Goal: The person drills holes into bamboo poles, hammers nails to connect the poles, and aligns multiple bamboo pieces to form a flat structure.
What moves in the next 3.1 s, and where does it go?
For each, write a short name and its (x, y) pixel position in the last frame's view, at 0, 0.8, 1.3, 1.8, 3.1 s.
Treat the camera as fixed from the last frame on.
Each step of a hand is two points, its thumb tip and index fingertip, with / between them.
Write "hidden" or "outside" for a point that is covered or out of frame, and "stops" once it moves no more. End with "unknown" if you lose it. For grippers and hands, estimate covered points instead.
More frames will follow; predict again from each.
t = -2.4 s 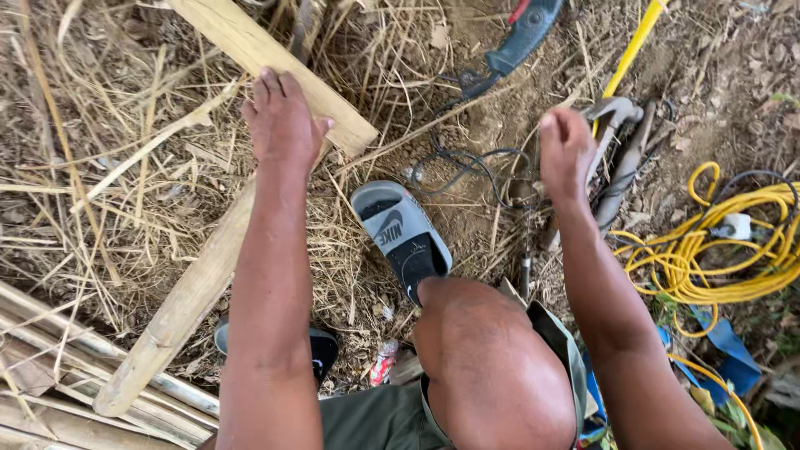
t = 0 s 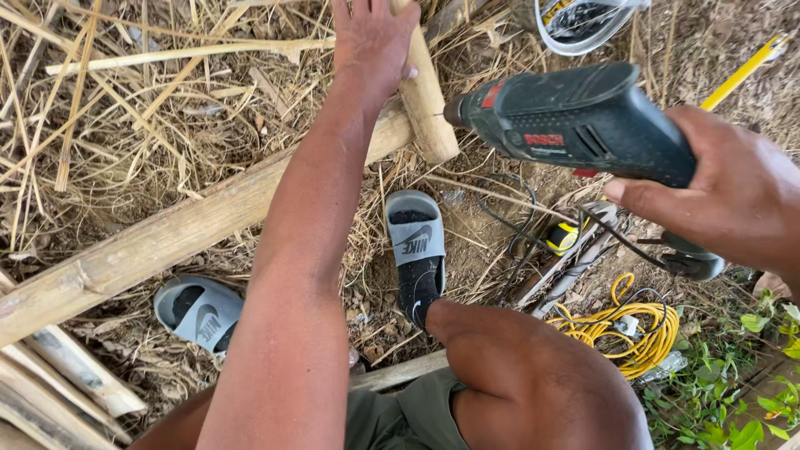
dark teal Bosch electric drill: (575, 122) (591, 143) (587, 138) (579, 125) (582, 124)
left hand: (398, 78)/(409, 26) (429, 73)/(447, 70) (424, 75)/outside (417, 75)/(408, 24) (421, 70)/(404, 30)
right hand: (612, 195)/(644, 161) (610, 205)/(643, 164) (601, 206)/(623, 170) (597, 192)/(626, 158) (598, 188)/(610, 133)

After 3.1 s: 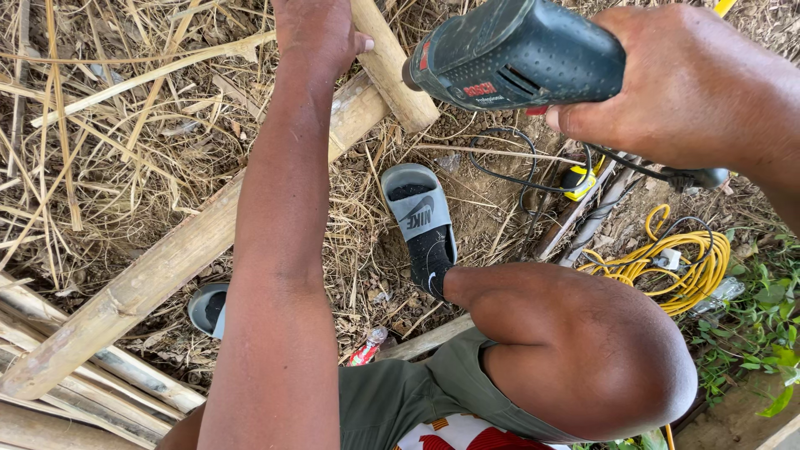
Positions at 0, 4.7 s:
left hand: (371, 45)/(344, 7) (370, 48)/(353, 36)
right hand: (554, 126)/(558, 62) (554, 118)/(544, 35)

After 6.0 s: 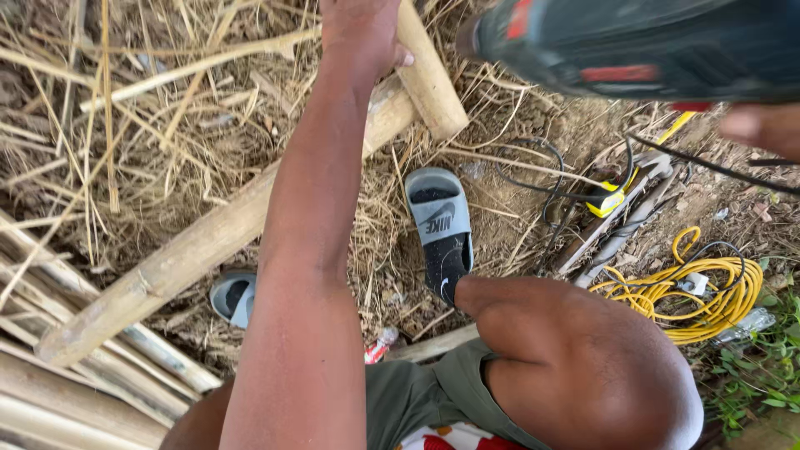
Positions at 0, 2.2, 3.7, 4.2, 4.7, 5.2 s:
dark teal Bosch electric drill: (625, 48) (641, 66) stops
claw hammer with wooden handle: hidden (734, 111) (533, 125) (514, 134) (513, 133) (496, 128)
right hand: (587, 213)/(587, 143) (764, 99)/(766, 77) (519, 166)/(525, 149) (505, 168)/(521, 140) (504, 169)/(518, 145) (492, 162)/(508, 140)

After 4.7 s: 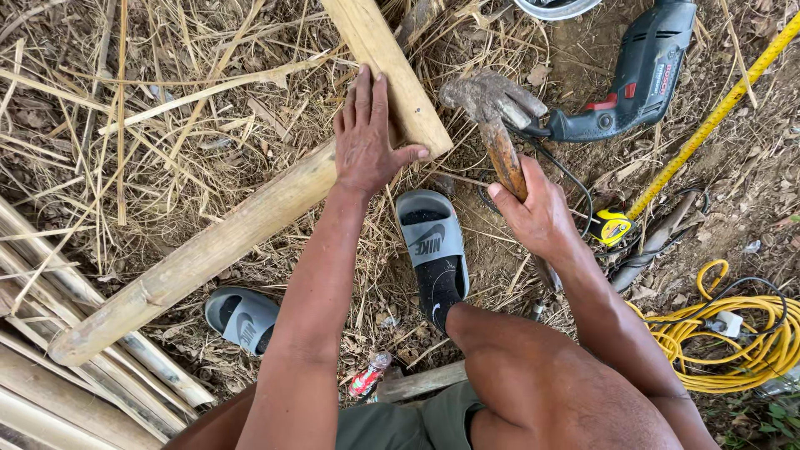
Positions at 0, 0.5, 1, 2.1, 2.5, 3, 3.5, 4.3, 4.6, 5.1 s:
claw hammer with wooden handle: (502, 153) (486, 143) (491, 124) (509, 124) (500, 125) (468, 140) (461, 133) (499, 149) (509, 159) (487, 156)
left hand: (430, 162)/(377, 73) (425, 164)/(374, 75) (428, 163)/(375, 78) (422, 168)/(386, 57) (424, 166)/(386, 54) (419, 164)/(384, 50) (417, 168)/(377, 65) (338, 219)/(298, 178) (286, 227)/(244, 193) outside
right hand: (493, 189)/(510, 164) (479, 181)/(499, 160) (479, 169)/(499, 153) (484, 168)/(509, 145) (477, 169)/(496, 154) (468, 172)/(488, 157) (468, 182)/(487, 168) (504, 207)/(521, 189) (530, 219)/(546, 207) (477, 210)/(504, 197)

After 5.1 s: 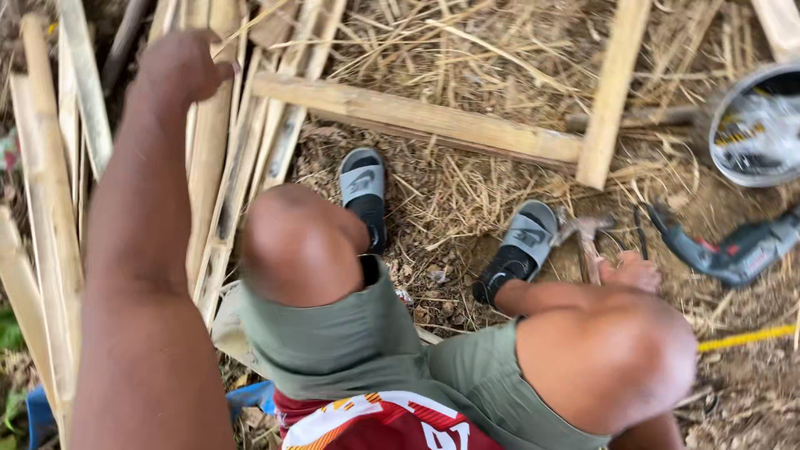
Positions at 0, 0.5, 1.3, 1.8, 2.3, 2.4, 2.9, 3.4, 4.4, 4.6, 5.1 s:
claw hammer with wooden handle: (589, 254) (598, 267) stops
narrow bamboo slat with dark node: hidden (224, 143) (205, 139) (45, 48) outside outside (622, 61) (602, 67) (638, 62) (632, 59) (609, 82)
left hand: (239, 78)/(217, 47) (222, 213)/(171, 202) (203, 234)/(189, 249) (21, 84)/(57, 111) unknown
right hand: (600, 255)/(622, 265) (564, 107)/(584, 96) (478, 125)/(495, 108) (390, 94)/(406, 59) (463, 78)/(513, 27) (524, 92)/(576, 58) (586, 127)/(647, 109) (573, 131)/(626, 119) (621, 163)/(657, 166) (608, 125)/(624, 133) (593, 156)/(633, 134)

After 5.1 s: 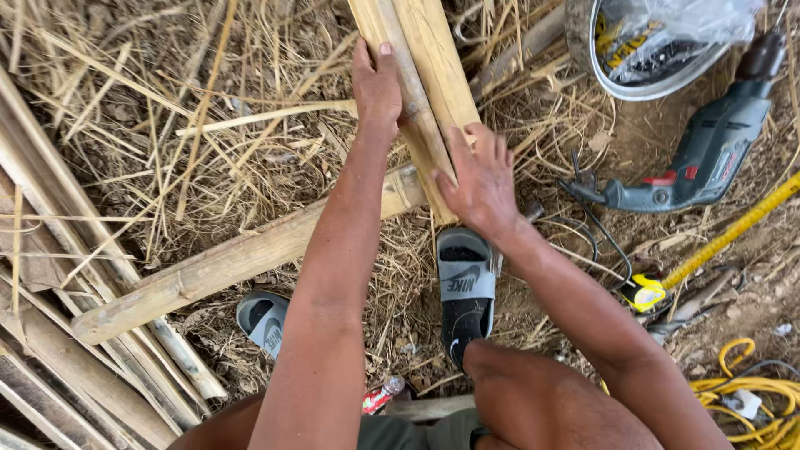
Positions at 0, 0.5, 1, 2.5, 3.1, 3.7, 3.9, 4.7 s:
narrow bamboo slat with dark node: (400, 69) (407, 92) (413, 93) (392, 3) stops
wide brownish bamboo slat: (75, 373) (75, 373) (75, 373) (112, 428) outside (193, 231) (284, 68) (378, 49)
left hand: (388, 51)/(363, 40) (377, 34)/(358, 20) (385, 38)/(364, 25) outside outside outside unknown
right hand: (438, 177)/(458, 127) (477, 172)/(495, 134) (477, 173)/(492, 135) (284, 314)/(237, 271) (346, 261)/(340, 67) (537, 209)/(575, 189) (495, 206)/(512, 210) (468, 154)/(491, 117)

